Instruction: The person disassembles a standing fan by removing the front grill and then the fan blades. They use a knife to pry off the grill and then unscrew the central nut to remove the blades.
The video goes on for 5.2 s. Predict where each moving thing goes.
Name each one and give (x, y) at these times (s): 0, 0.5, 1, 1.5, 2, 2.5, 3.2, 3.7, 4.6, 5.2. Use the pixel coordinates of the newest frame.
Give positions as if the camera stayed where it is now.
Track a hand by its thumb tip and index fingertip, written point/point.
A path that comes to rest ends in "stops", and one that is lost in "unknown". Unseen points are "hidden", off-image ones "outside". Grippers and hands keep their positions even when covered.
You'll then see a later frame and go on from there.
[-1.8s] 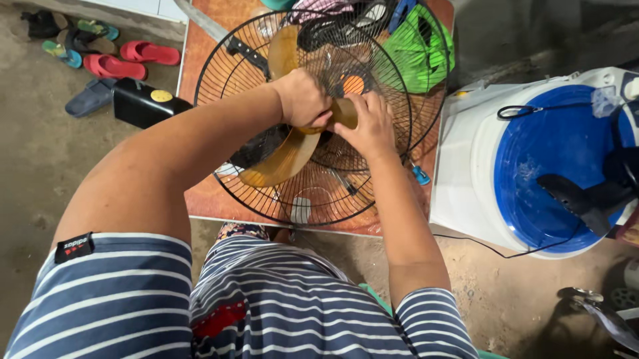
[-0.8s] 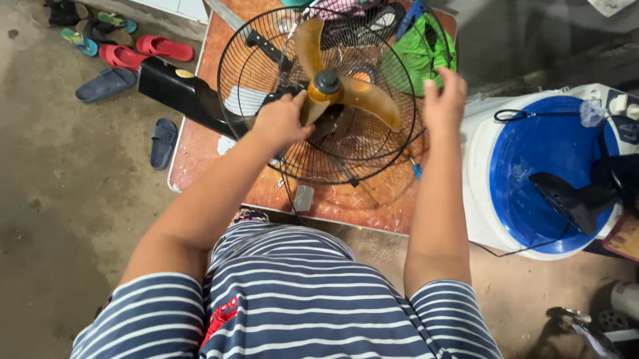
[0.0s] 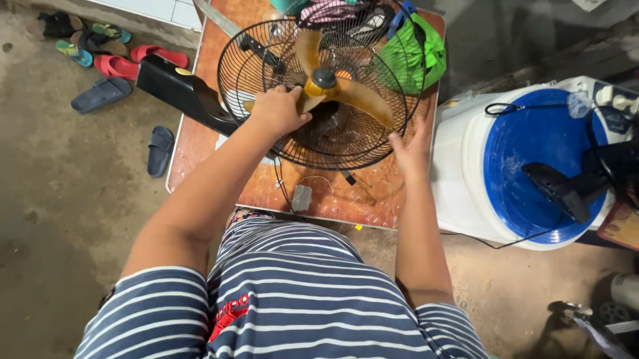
black fan with amber blades and rear grill: (305, 93) (297, 92) (298, 91) (293, 91) (292, 91) (297, 93) (294, 92) (299, 98) (308, 102) (319, 102)
left hand: (310, 117)/(297, 86) (322, 114)/(295, 90) (323, 111)/(297, 92) (321, 110)/(292, 91) (319, 116)/(292, 93) (322, 124)/(295, 93) (326, 108)/(297, 99) (327, 125)/(300, 109) (236, 66)/(227, 44) (231, 141)/(244, 128)
right hand: (393, 132)/(417, 113) (314, 64)/(336, 50) (321, 58)/(327, 52) (307, 56)/(335, 64) (315, 60)/(330, 69) (317, 68)/(331, 72) (311, 56)/(335, 68) (321, 72)/(335, 75) (323, 76)/(339, 78) (271, 146)/(275, 109)

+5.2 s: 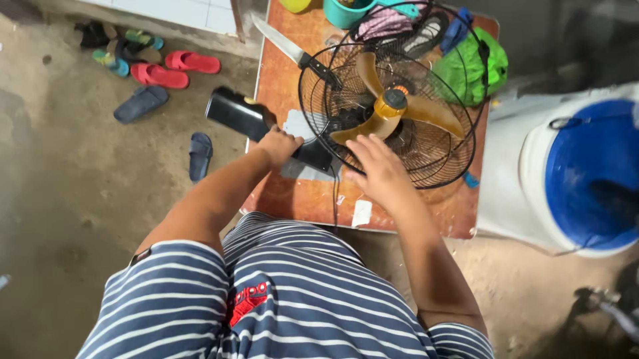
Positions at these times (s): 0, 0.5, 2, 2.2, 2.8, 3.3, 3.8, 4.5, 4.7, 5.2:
black fan with amber blades and rear grill: (369, 118) (355, 120) (328, 119) (327, 120) (327, 117) (335, 105) (344, 99) stops
left hand: (283, 159)/(294, 146) (286, 170)/(291, 164) (354, 108)/(354, 95) (357, 99)/(347, 96) (355, 90)/(337, 92) (356, 122)/(329, 104) (356, 131)/(343, 107) (366, 120)/(344, 100) (370, 117)/(343, 103) (364, 119)/(361, 101)
right hand: (346, 177)/(351, 142) (346, 175)/(346, 150) (340, 136)/(340, 142) (347, 136)/(344, 138) (344, 131)/(342, 135) (361, 92)/(369, 70) (364, 87)/(363, 71) (356, 72)/(367, 62) (356, 72)/(365, 64) (357, 75)/(361, 70)

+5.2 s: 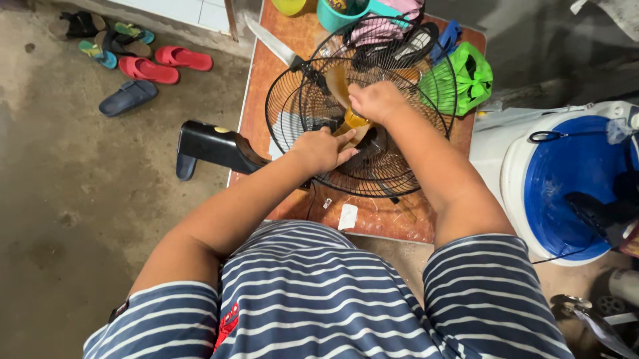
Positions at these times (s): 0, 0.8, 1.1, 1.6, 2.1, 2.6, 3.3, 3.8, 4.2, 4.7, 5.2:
black fan with amber blades and rear grill: (339, 127) (337, 124) (339, 124) (340, 118) (347, 127) (354, 130) (350, 135) (349, 139) stops
front wire grill with orange badge: (381, 93) (381, 93) (381, 93) (381, 93) (381, 93) (431, 98) (610, 93) (548, 148) (501, 161) (429, 151) (429, 151)
left hand: (355, 151)/(354, 130) (354, 151)/(353, 128) (355, 153)/(353, 129) (353, 161)/(350, 131) (356, 175)/(357, 146) (357, 181)/(359, 152) (356, 179)/(355, 148) (353, 182)/(352, 151) (354, 186)/(345, 143) (355, 187)/(336, 150) (358, 187)/(335, 156)
right hand: (351, 99)/(357, 94) (349, 100)/(361, 94) (344, 106)/(358, 90) (462, 89)/(469, 85) (447, 118)/(443, 120) (470, 102)/(465, 103) (638, 139)/outside (618, 190)/(616, 185) (580, 194)/(582, 193) (533, 181)/(537, 179) (444, 132)/(449, 124)

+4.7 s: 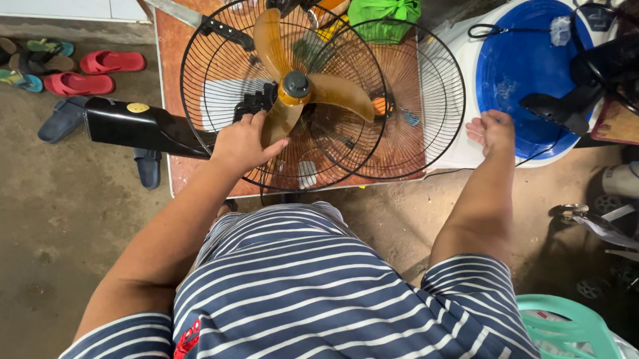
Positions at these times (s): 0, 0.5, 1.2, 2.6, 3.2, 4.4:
black fan with amber blades and rear grill: (270, 100) (271, 99) (270, 99) (259, 90) (259, 90) (242, 90)
left hand: (286, 144)/(262, 111) (289, 142)/(261, 116) (315, 140)/(275, 110) (288, 103)/(257, 67) (290, 104)/(258, 69) (252, 124)/(233, 102)
right hand: (483, 111)/(488, 109) (372, 72)/(377, 64) (282, 61)/(298, 57) (267, 53)/(289, 58) (266, 59)/(287, 61) (255, 59)/(271, 48)

